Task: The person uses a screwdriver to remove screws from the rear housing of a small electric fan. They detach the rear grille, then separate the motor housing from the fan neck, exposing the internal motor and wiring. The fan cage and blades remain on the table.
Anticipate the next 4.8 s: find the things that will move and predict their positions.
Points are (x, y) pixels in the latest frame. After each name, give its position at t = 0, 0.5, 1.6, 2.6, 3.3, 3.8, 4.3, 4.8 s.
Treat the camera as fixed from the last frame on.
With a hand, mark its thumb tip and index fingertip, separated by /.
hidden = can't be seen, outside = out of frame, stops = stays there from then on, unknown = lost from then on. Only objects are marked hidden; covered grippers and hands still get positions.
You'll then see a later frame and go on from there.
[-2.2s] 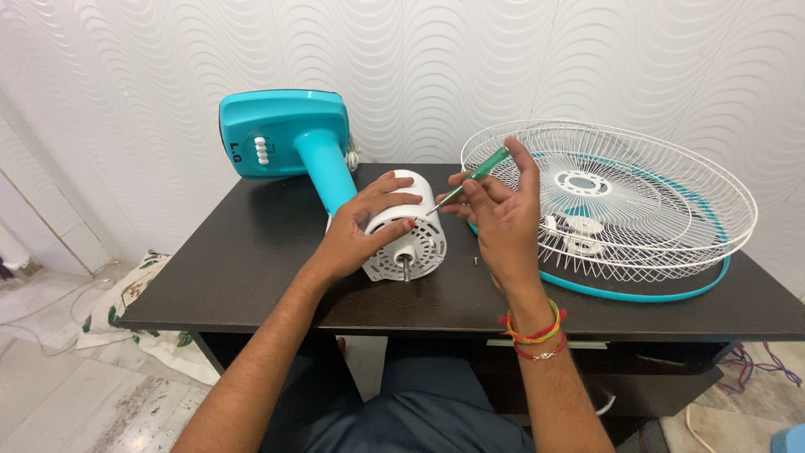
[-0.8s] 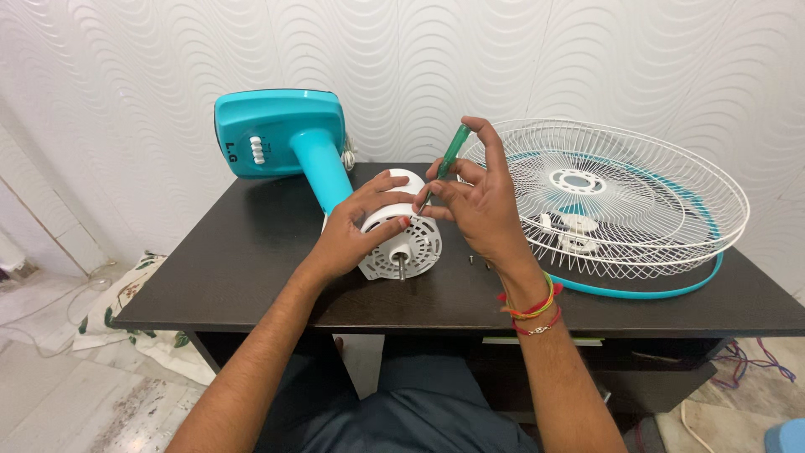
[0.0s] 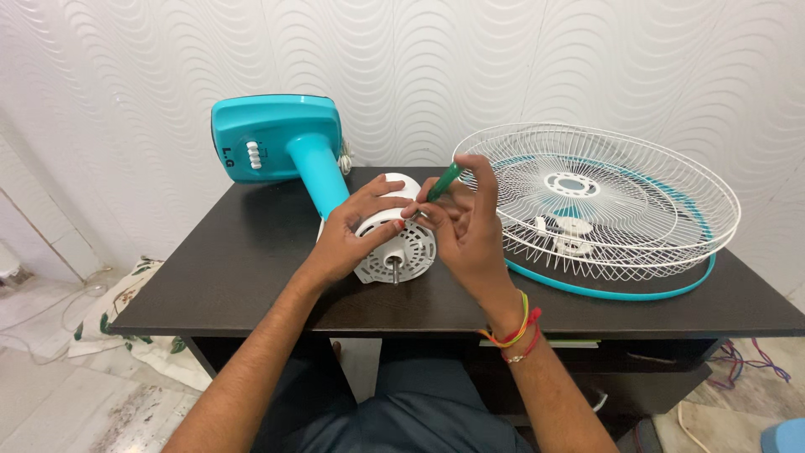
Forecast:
green-handled screwdriver: (436, 190) (443, 209) (440, 240) (419, 216) (423, 214) (424, 215) (440, 216) (468, 221)
left hand: (402, 230)/(408, 206) (404, 231)/(408, 206) (362, 190)/(403, 192) (360, 262)/(349, 254) (365, 266)/(360, 285) (364, 271)/(358, 288) (367, 250)/(355, 234) (407, 246)/(385, 223)
right hand: (425, 207)/(455, 156) (436, 223)/(472, 194) (452, 257)/(463, 258) (435, 228)/(442, 207) (444, 224)/(448, 208) (445, 223)/(450, 209) (469, 214)/(474, 205) (508, 215)/(499, 206)

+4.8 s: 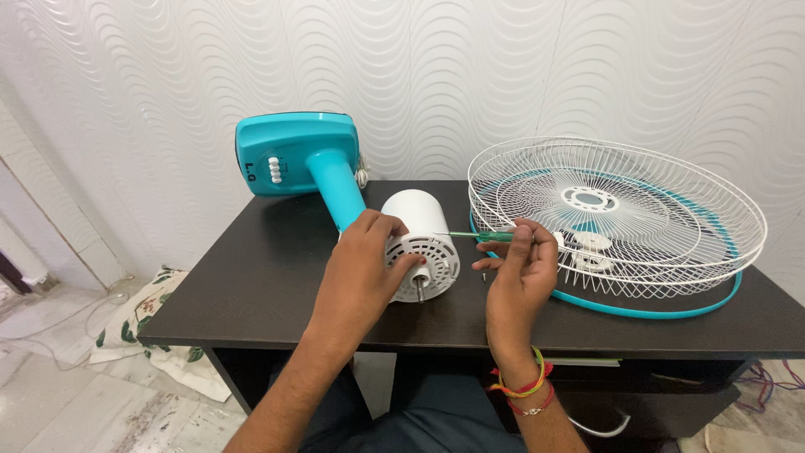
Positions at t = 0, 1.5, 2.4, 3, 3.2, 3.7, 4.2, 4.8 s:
green-handled screwdriver: (482, 235) (451, 291) (463, 281) (460, 282) (436, 299) (499, 266) (500, 246) (471, 265)
left hand: (422, 259)/(400, 237) (437, 259)/(444, 231) (435, 258)/(442, 232) (437, 254)/(427, 231) (432, 252)/(427, 230) (443, 262)/(426, 234) (400, 229)/(399, 222) (390, 268)/(373, 228)
right hand: (522, 230)/(513, 221) (427, 286)/(444, 263) (438, 272)/(454, 255) (435, 271)/(448, 254) (418, 290)/(434, 286) (469, 260)/(482, 247) (490, 243)/(466, 264) (440, 247)/(457, 258)

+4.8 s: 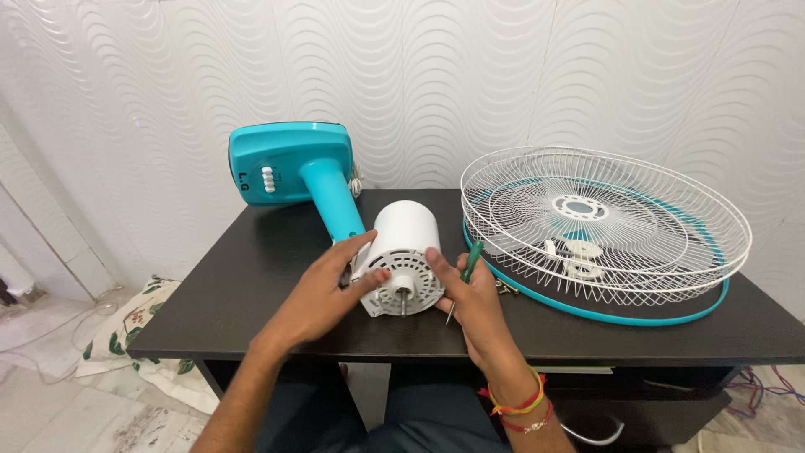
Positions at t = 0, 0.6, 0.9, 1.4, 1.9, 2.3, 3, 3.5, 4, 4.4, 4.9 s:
green-handled screwdriver: (467, 272) (473, 250) (455, 238) (440, 239) (448, 248) (466, 268) (448, 266) (453, 272) (454, 278) (456, 282) (487, 279)
teal fan body with white motor housing: (402, 255) (391, 250) (384, 236) (377, 243) (380, 244) (384, 255) (384, 256) (395, 260) (398, 263) (402, 265) (405, 260)
left hand: (386, 275)/(369, 235) (367, 228)/(366, 235) (351, 211)/(356, 221) (353, 229)/(347, 192) (380, 300)/(363, 205) (398, 301)/(363, 212) (398, 297)/(358, 213) (410, 301)/(376, 218) (410, 302)/(381, 222) (410, 304)/(381, 225) (427, 316)/(390, 226)
right hand: (436, 254)/(452, 264) (451, 230)/(440, 241) (422, 229)/(434, 237) (407, 252)/(437, 253) (414, 259)/(437, 260) (476, 247)/(452, 266) (450, 256)/(447, 268) (443, 266)/(446, 271) (444, 270)/(443, 275) (442, 275)/(445, 280) (475, 264)/(469, 266)

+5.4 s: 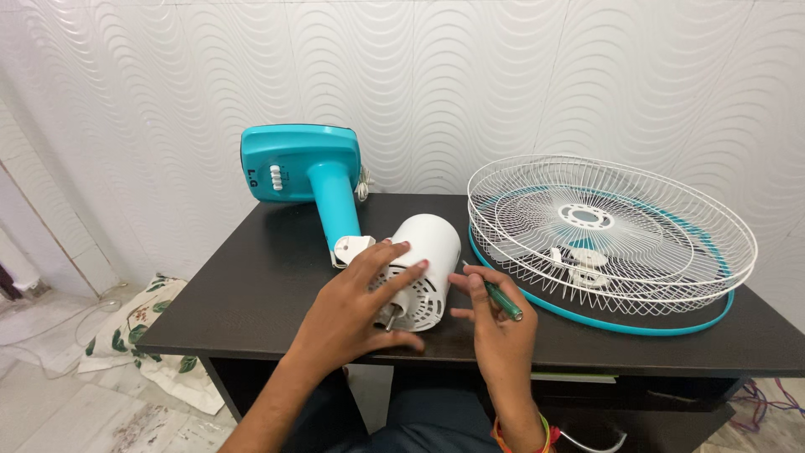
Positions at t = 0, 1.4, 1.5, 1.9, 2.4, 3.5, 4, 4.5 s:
green-handled screwdriver: (496, 293) (445, 255) (445, 256) (437, 257) (431, 254) (420, 249) (459, 242) (454, 293)
left hand: (422, 353)/(428, 266) (384, 282)/(360, 295) (395, 287)/(356, 295) (442, 301)/(412, 270) (447, 332)/(409, 262) (435, 330)/(402, 268) (426, 327)/(391, 262) (379, 306)/(347, 248)
right hand: (474, 276)/(463, 269) (422, 246)/(412, 235) (421, 248)/(412, 235) (413, 256)/(402, 240) (413, 253)/(400, 247) (400, 249)/(394, 237) (431, 229)/(415, 229) (406, 310)/(446, 257)

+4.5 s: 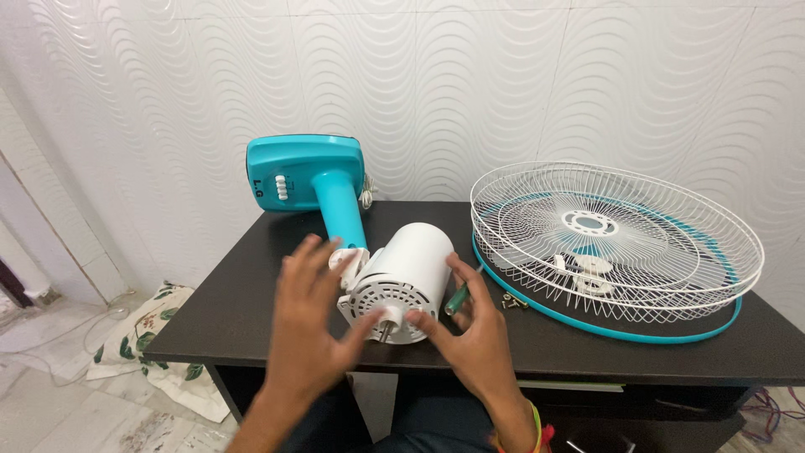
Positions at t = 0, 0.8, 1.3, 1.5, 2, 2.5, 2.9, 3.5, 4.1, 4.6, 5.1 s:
green-handled screwdriver: (458, 298) (449, 288) (453, 282) (457, 279) (459, 249) (457, 241) (463, 277) (489, 304) (487, 307) (456, 298) (465, 307)
teal fan body with white motor housing: (404, 281) (403, 278) (405, 274) (403, 267) (402, 237) (407, 249) (414, 264) (421, 275) stops
left hand: (382, 312)/(351, 254) (337, 232)/(343, 207) (366, 265)/(376, 246) (368, 243)/(376, 236) (368, 203)/(378, 231) (375, 197)/(382, 227) (406, 202)/(398, 227) (416, 195)/(397, 222) (424, 304)/(442, 175) (429, 294)/(442, 209) (426, 294)/(436, 210)
right hand: (409, 315)/(449, 263) (392, 293)/(445, 265) (406, 272)/(448, 262) (422, 257)/(448, 261) (423, 269)/(447, 215) (403, 275)/(437, 220) (399, 286)/(452, 243) (437, 282)/(476, 256) (497, 318)/(495, 290) (459, 310)/(452, 310) (461, 313)/(457, 308)

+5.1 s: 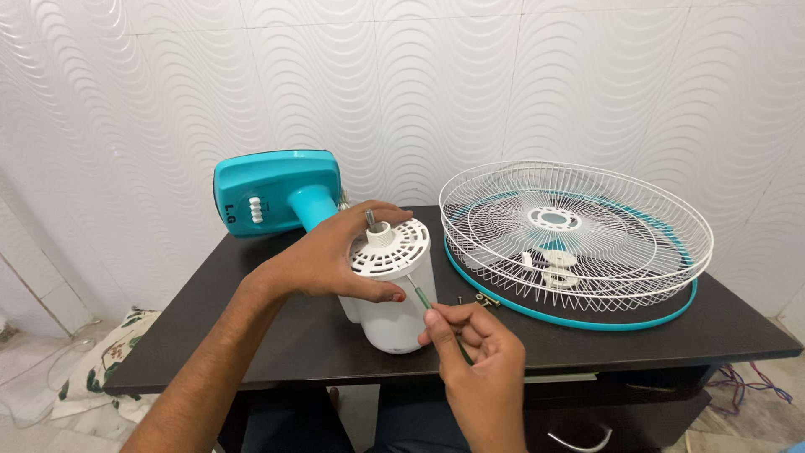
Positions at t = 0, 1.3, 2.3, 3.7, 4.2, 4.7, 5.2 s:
green-handled screwdriver: (434, 311) (430, 281) (438, 287) (440, 262) (439, 256) (421, 313) (421, 285)
left hand: (394, 302)/(401, 218) (402, 300)/(416, 230) (398, 304)/(425, 232) (359, 309)/(366, 191) (382, 304)/(356, 219) (388, 294)/(352, 220) (386, 288)/(349, 222)
right hand: (430, 318)/(427, 313) (430, 290)/(425, 282) (438, 294)/(435, 288) (446, 274)/(438, 272) (440, 266)/(430, 263) (418, 317)/(417, 307) (424, 295)/(433, 271)

